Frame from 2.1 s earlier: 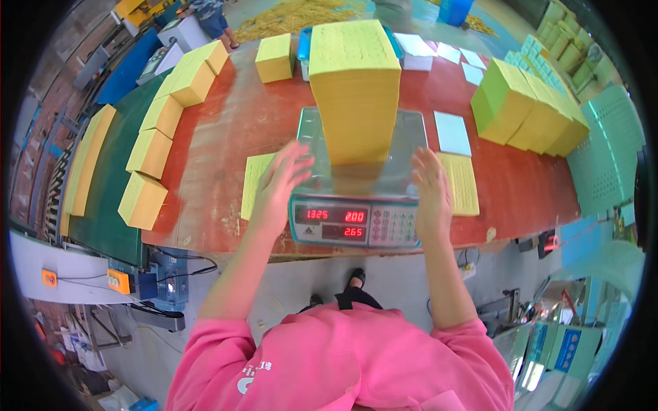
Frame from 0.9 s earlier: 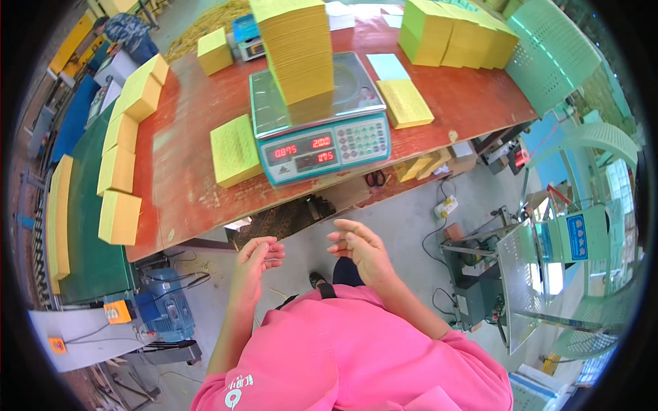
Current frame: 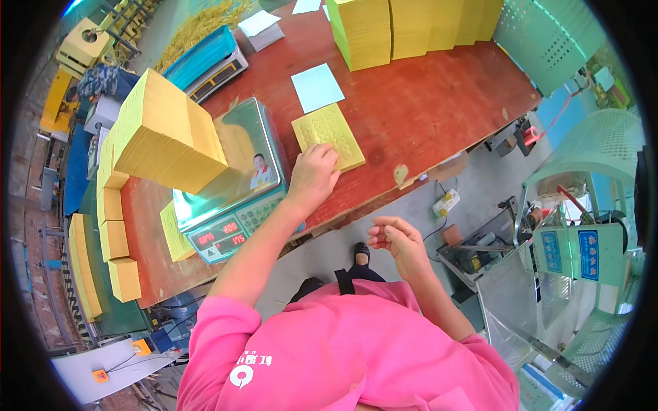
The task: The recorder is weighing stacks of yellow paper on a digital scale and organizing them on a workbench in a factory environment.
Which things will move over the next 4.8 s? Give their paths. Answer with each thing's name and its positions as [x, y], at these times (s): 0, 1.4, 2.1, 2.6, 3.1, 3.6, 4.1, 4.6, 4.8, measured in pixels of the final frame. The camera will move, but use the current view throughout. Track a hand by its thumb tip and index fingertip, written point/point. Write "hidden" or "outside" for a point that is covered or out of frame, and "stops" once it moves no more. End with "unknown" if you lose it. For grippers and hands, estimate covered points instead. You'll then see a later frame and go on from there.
tall yellow paper stack: [170, 136] [170, 136] [170, 136] [170, 136] [170, 136] [170, 136] [170, 136] [172, 135] [177, 151]
thin bundle of yellow sheets: [327, 137] [129, 100] [141, 104] [137, 109] [127, 119] [140, 113] [150, 108] [159, 104] [159, 136]
left hand: [338, 173]/[335, 162] [114, 122]/[122, 132] [128, 125]/[132, 140] [125, 128]/[130, 144] [120, 195]/[130, 208] [177, 268]/[188, 275] [162, 243]/[174, 244] [124, 118]/[146, 114] [133, 135]/[158, 131]
right hand: [388, 227]/[376, 221] [140, 90]/[148, 67] [161, 91]/[168, 72] [159, 93]/[166, 78] [172, 97]/[170, 95] [254, 172]/[246, 171] [258, 156]/[250, 155] [203, 101]/[202, 102] [222, 129]/[227, 122]

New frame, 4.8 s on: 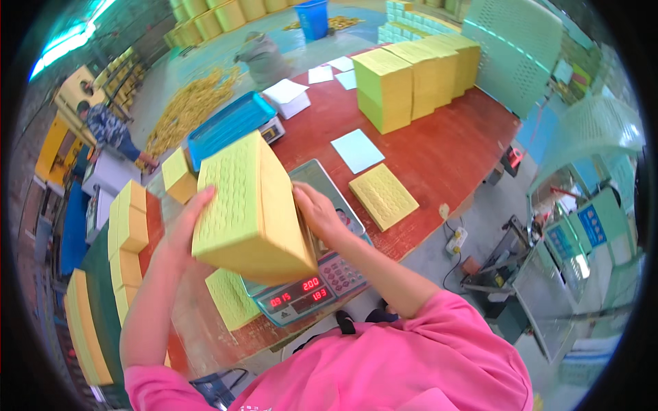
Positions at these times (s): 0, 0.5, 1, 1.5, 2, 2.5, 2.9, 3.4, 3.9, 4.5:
tall yellow paper stack: [254, 211] [284, 220] [412, 162] [477, 103] [490, 81] [484, 79] stops
thin bundle of yellow sheets: [226, 195] [241, 203] [381, 156] [469, 91] [487, 68] hidden hidden hidden hidden hidden
left hand: [209, 186]/[228, 188] [228, 192]/[247, 196] [383, 143]/[384, 155] [474, 85]/[470, 97] [488, 66]/[480, 77] [511, 97]/[503, 96] [365, 189]/[363, 182] [215, 363]/[209, 353] [155, 328]/[151, 320] [126, 226]/[115, 222]
right hand: [296, 190]/[292, 185] [341, 257]/[323, 263] [445, 185]/[431, 189] [499, 124]/[497, 124] [489, 116]/[498, 113] [494, 104]/[495, 99] [457, 143]/[453, 131] [262, 335]/[249, 335] [176, 353]/[164, 348] [126, 213]/[122, 201]

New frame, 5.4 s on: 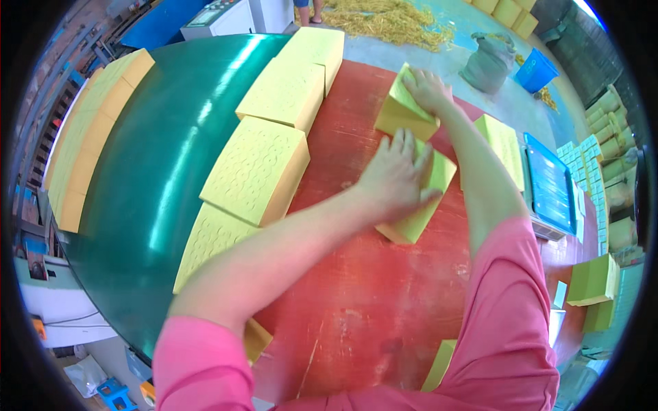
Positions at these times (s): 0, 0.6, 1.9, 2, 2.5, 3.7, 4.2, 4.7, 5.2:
yellow paper block: [414, 193] [348, 381] [438, 369] [508, 338] [534, 300] [496, 317] stops
yellow paper block: [408, 106] [394, 280] [392, 376] [392, 376] [392, 376] outside outside hidden [583, 343]
left hand: [436, 188]/[424, 140] [374, 406]/[358, 383] outside/[431, 395] [500, 375]/[503, 357] [526, 346]/[528, 335] outside/[303, 390] outside unknown
right hand: [402, 80]/[412, 68] [380, 262]/[390, 226] outside outside/[551, 401] [570, 345]/[575, 332] outside/[369, 397] outside unknown

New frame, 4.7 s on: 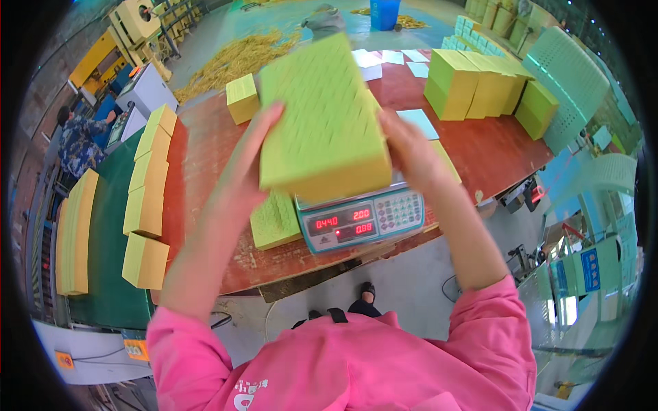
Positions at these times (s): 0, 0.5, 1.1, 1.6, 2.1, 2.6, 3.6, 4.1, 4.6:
yellow paper block: [344, 190] [344, 190] [344, 190] [353, 161] [363, 146] stops
yellow paper block: [323, 118] [357, 96] [357, 99] [347, 96] [355, 96] stops
left hand: [278, 124]/[295, 102] [328, 67]/[330, 81] [329, 72]/[326, 87] [319, 117]/[323, 110] [317, 224]/[328, 213] [329, 310]/[338, 307] [447, 194]/[443, 187] [436, 187]/[435, 179] [440, 182]/[439, 180]
right hand: [380, 116]/[361, 118] [383, 92]/[372, 104] [381, 99]/[373, 111] [376, 92]/[358, 96] [424, 208]/[406, 202] [380, 310]/[369, 305] [447, 307]/[437, 305] [435, 281]/[425, 276] [446, 257]/[437, 253]

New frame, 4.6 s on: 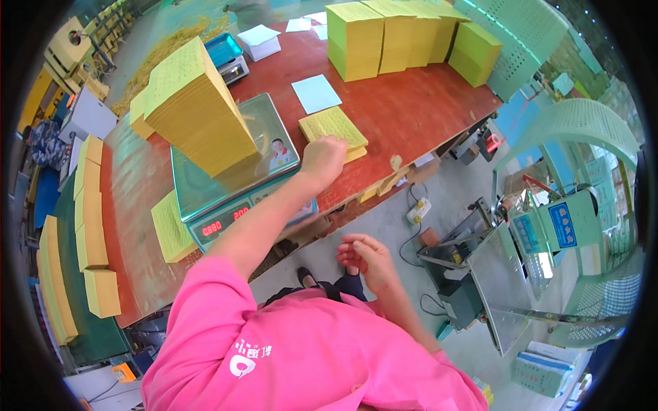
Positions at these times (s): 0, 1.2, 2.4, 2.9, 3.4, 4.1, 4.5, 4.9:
thin bundle of yellow sheets: [333, 129] [164, 60] [176, 71] [167, 78] stops
left hand: [340, 156]/[339, 153] [139, 76]/[142, 90] [151, 86]/[157, 106] [170, 271]/[182, 280] [183, 268]/[199, 277] [159, 137]/[153, 122] [169, 97]/[165, 90] [160, 90]/[161, 89]
right hand: [355, 243]/[344, 240] [184, 43]/[194, 28] [208, 54]/[218, 46] [285, 134]/[275, 126] [316, 142]/[304, 135] [333, 126]/[320, 118] [345, 129]/[334, 119] [340, 136]/[328, 127]

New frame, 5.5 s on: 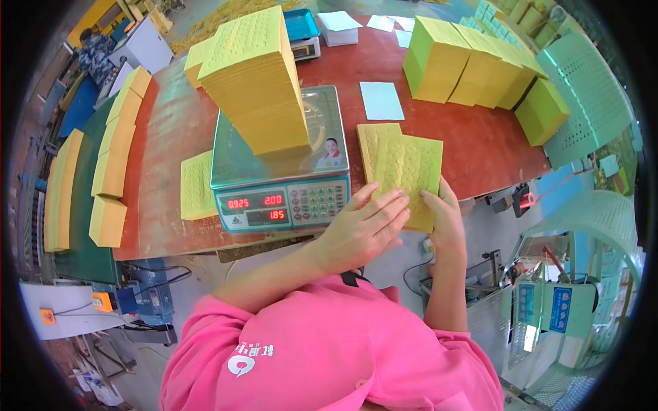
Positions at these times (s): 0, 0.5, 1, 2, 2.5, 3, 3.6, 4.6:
yellow paper block: [273, 125] [273, 125] [273, 125] [278, 129] [299, 153] [435, 149] [543, 140] [548, 120]
yellow paper block: [252, 67] [252, 67] [252, 67] [265, 66] [273, 93] [430, 92] [549, 114] [558, 104]
thin bundle of yellow sheets: [243, 43] [243, 43] [248, 44] [258, 47] [266, 69] [431, 71] [553, 109] hidden
few loose yellow sheets: [407, 180] [387, 149] [389, 157] stops
left hand: [397, 237]/[406, 214] [323, 261]/[323, 249] [280, 258]/[280, 249] [232, 44]/[249, 54] [245, 67]/[265, 81] [365, 63]/[376, 79] [534, 109]/[523, 116] [505, 126]/[497, 107]
right hand: [423, 193]/[420, 169] [401, 151]/[395, 138] [412, 152]/[417, 137] [310, 74]/[301, 69] [348, 180]/[341, 178] [423, 173]/[412, 174] [532, 162]/[536, 162] [498, 123]/[496, 113]

